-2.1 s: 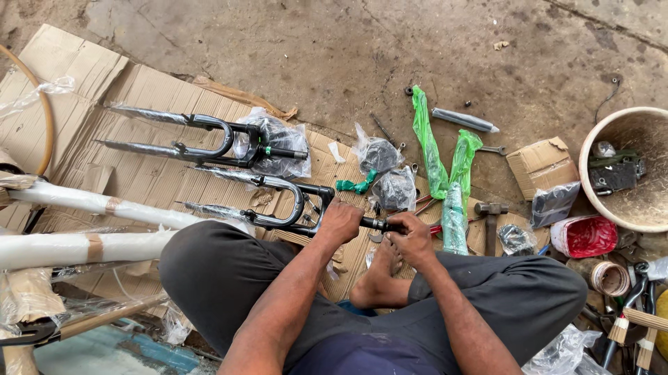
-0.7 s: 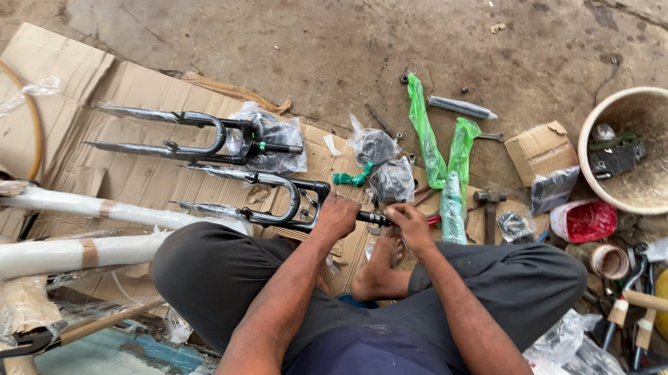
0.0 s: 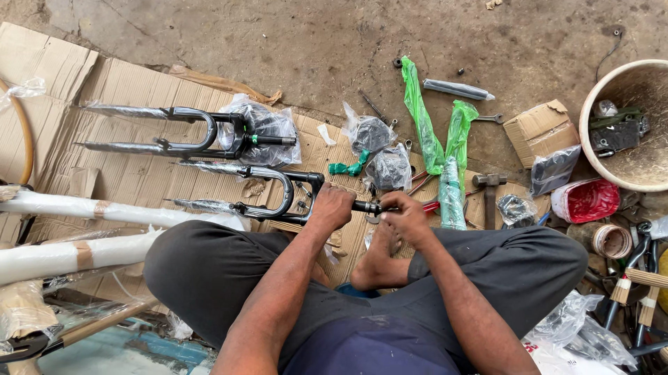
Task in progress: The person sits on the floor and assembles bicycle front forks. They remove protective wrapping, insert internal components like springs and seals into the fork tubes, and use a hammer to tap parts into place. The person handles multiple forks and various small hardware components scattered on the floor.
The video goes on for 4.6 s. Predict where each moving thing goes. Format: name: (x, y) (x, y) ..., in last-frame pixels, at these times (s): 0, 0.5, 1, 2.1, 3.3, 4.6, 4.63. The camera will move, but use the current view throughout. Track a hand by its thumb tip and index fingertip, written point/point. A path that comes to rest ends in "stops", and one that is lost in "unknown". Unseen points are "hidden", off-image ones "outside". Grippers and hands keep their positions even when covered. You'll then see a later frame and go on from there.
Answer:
black headset ring nut: (386, 208) (383, 211) (392, 199) (365, 182) stops
right hand: (383, 212)/(383, 202) (382, 205)/(380, 202) (394, 190)/(392, 184) (375, 200)/(377, 201) (383, 201)/(382, 194) (376, 201)/(376, 205) (374, 201)/(373, 209)

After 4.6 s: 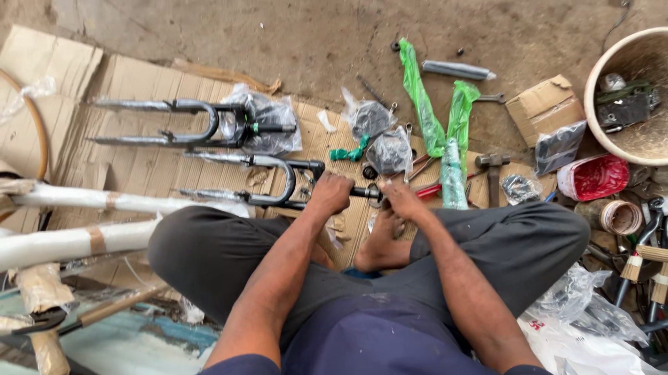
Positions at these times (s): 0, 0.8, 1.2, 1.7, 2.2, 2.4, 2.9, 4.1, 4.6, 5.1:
black suspension fork: (286, 181) (286, 177) (286, 178) (287, 175) (285, 173) (285, 176) (285, 178) (285, 169) stops
small metal headset ring: (378, 193) (379, 190) (380, 191) (382, 187) (381, 186) (380, 187) (381, 189) (383, 179) (387, 174) (385, 174)
left hand: (344, 190)/(348, 190) (346, 185)/(348, 185) (345, 185)/(349, 185) (344, 185)/(348, 186) (343, 184)/(346, 184) (342, 184)/(346, 183) (343, 183)/(345, 184) (343, 178)/(348, 177) stops
right hand: (381, 186)/(380, 194) (384, 184)/(381, 183) (376, 197)/(376, 184) (385, 184)/(384, 180) (383, 185)/(382, 179) (384, 183)/(383, 176) (380, 182)/(380, 180) (363, 188)/(370, 176) (368, 185)/(373, 173) (367, 184)/(372, 170)

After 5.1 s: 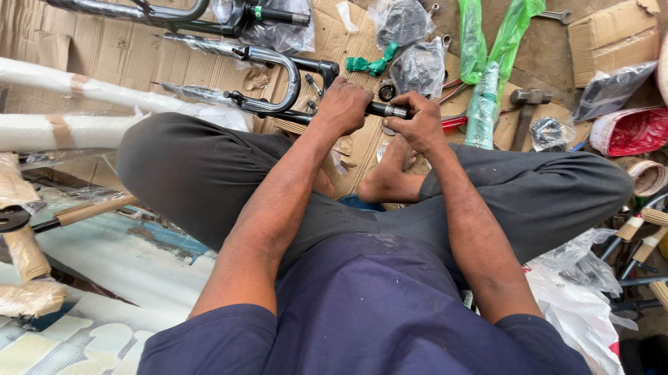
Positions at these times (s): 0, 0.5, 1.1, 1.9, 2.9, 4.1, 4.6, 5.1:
black suspension fork: (290, 83) (289, 83) (297, 85) (298, 86) (286, 87) (169, 24) (267, 27) outside
small metal headset ring: (410, 112) (430, 107) hidden hidden hidden (381, 130) stops
left hand: (359, 106)/(363, 106) (357, 102)/(364, 101) (362, 99)/(368, 94) (331, 99)/(334, 90) (304, 3)/(298, 31) (205, 28)/(173, 13) (289, 55)/outside outside
right hand: (387, 122)/(395, 105) (416, 113)/(421, 106) (404, 93)/(391, 110) (400, 97)/(396, 112) (391, 106)/(392, 111) (406, 89)/(409, 85) (385, 123)/(393, 110) (389, 132)/(390, 108)

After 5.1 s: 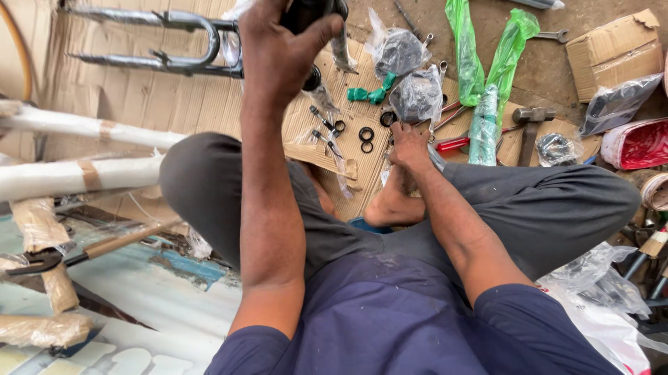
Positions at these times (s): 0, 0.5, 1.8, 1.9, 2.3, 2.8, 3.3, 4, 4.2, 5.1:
black suspension fork: (311, 26) (334, 7) outside outside (320, 2) (338, 1) (345, 4) (362, 7) (363, 13) (373, 24)
large flat double-ended wrench: hidden hidden (426, 143) (423, 141) (405, 126) (405, 104) (428, 46) (476, 48) (472, 40) (522, 5)
left hand: (345, 28)/outside (364, 6)/outside (336, 13)/outside (337, 14)/outside (319, 7)/outside (319, 5)/outside (347, 11)/outside (363, 18)/outside (380, 32)/outside (390, 56)/outside
right hand: (395, 153)/(395, 130) (389, 157)/(383, 124) (396, 129)/(394, 124) (401, 118)/(399, 112) (445, 92)/(412, 104) (400, 99)/(390, 94) (430, 41)/outside (415, 63)/outside (447, 54)/outside (474, 20)/outside

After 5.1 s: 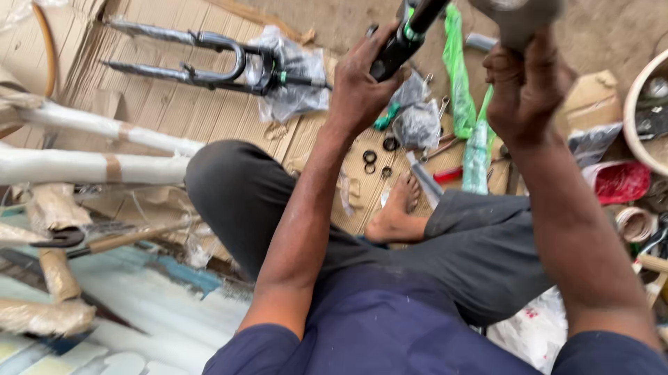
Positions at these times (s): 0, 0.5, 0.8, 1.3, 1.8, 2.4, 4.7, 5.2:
black suspension fork: (395, 50) (386, 51) (382, 52) (366, 72) (372, 73) (389, 82) hidden hidden
large flat double-ended wrench: (517, 36) (467, 51) (483, 48) (484, 87) (438, 67) (452, 74) (371, 188) (371, 188)
cream plastic basin: (649, 112) (649, 112) (649, 112) (649, 112) (649, 112) (649, 112) (649, 112) outside
left hand: (408, 77)/(392, 24) (400, 74)/(383, 24) (390, 83)/(382, 28) (365, 102)/(380, 45) (371, 107)/(388, 48) (382, 101)/(395, 56) unknown
right hand: (478, 48)/(467, 26) (480, 67)/(480, 22) (487, 55)/(477, 52) (497, 78)/(497, 66) (455, 75)/(471, 69) (449, 100)/(453, 100) (561, 124)/(572, 125) (624, 146)/(632, 139)

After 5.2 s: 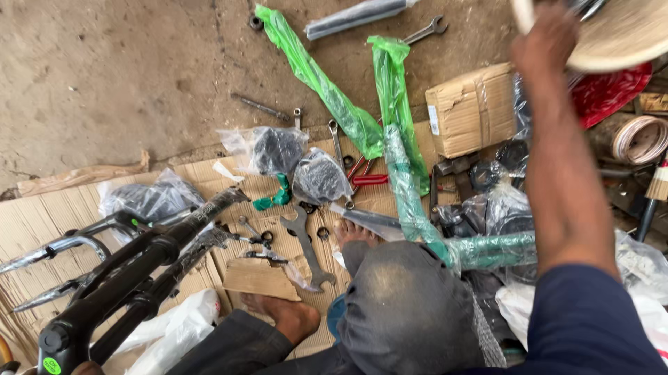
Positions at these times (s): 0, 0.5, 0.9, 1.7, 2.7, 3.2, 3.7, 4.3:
black suspension fork: hidden (126, 300) (105, 344) (326, 331) outside stops
cream plastic basin: (595, 29) (510, 53) stops
tape roll in clear plastic bag: hidden (477, 9) (491, 9) outside outside outside outside outside
right hand: (532, 37)/(536, 24) (486, 22)/outside (476, 12)/outside outside/(148, 320) (211, 351)/(192, 303) (225, 326)/(233, 314) (216, 312)/(224, 308) (226, 326)/(221, 310)

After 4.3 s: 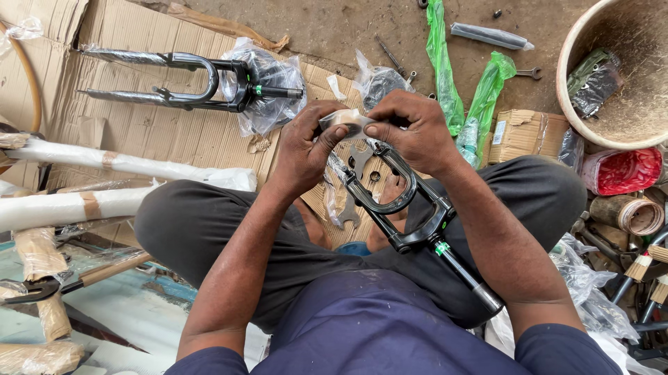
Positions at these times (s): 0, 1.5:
left hand: (347, 127)/(344, 110) (355, 139)/(354, 123)

